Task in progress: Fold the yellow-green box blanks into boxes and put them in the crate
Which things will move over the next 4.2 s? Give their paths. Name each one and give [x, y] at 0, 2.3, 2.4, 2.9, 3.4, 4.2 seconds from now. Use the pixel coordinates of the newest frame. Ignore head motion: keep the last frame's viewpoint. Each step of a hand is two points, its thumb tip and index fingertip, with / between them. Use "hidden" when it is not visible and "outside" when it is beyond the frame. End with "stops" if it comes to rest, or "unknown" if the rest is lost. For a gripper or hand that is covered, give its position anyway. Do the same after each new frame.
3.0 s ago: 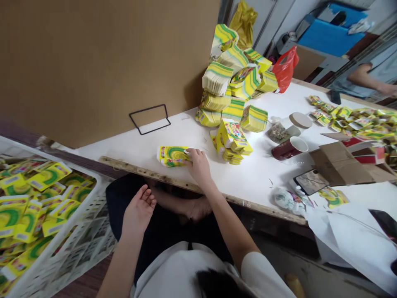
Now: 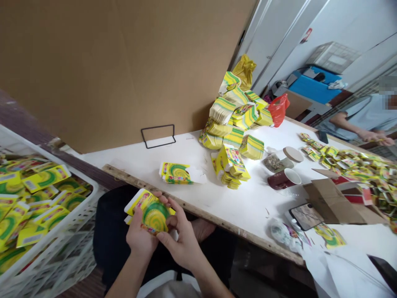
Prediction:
yellow-green box blank: [151, 213] [155, 215] [154, 212] [163, 211] [162, 216] [175, 198]
left hand: [140, 206]/[153, 199] [108, 211]/[152, 195] [127, 206]/[158, 195] [163, 206]/[166, 203] [155, 202]/[156, 205] unknown
right hand: [157, 235]/[168, 200] [159, 235]/[163, 210] [164, 232]/[165, 211] [165, 228]/[164, 207] [164, 227]/[160, 215] [171, 214]/[174, 212]

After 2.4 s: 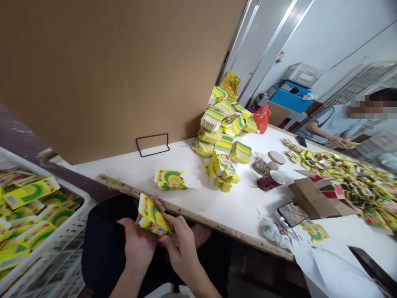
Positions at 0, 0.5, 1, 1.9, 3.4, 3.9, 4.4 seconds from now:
yellow-green box blank: [153, 216] [161, 215] [159, 220] [170, 203] hidden [169, 220] [172, 224]
left hand: [127, 210]/[155, 201] [161, 210]/[163, 209] [154, 206]/[154, 211] unknown
right hand: [162, 236]/[163, 215] [163, 232]/[162, 212] [162, 231]/[157, 221] [169, 218]/[171, 217] unknown

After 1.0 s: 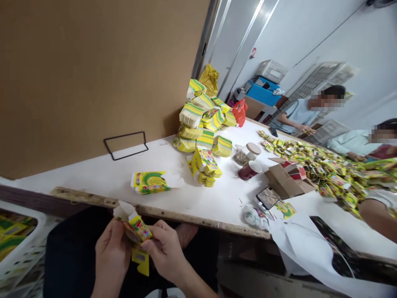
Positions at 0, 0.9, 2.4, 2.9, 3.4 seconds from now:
yellow-green box blank: [136, 231] [150, 209] hidden [149, 228] [154, 230]
right hand: [140, 243]/[135, 232] [147, 226]/[153, 224] unknown

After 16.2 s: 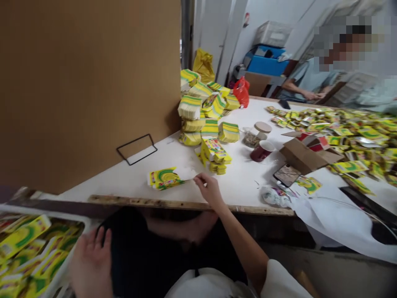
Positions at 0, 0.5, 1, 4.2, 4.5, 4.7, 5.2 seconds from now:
yellow-green box blank: [166, 177] [164, 178] [164, 175] [127, 237] [149, 223] [151, 222] [155, 221]
right hand: [194, 179]/[192, 182] [173, 180]/[171, 173] [175, 180]/[172, 170] [137, 275]/[137, 234] [160, 235]/[156, 216] [161, 234]/[156, 218] [168, 219]/[167, 225]

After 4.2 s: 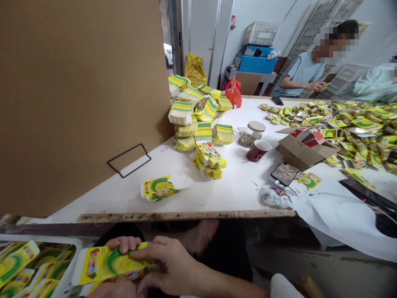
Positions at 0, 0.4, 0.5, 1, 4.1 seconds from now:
yellow-green box blank: [115, 262] [139, 243] [141, 242] [146, 240] [171, 241]
left hand: outside/[116, 252] [132, 236]/[132, 235] [133, 238]/[136, 238] [134, 238]/[133, 240] [180, 243]/[164, 229]
right hand: outside/[129, 255] [150, 258]/[147, 234] [151, 257]/[148, 236] [159, 238]/[160, 243] [174, 226]/[159, 228]

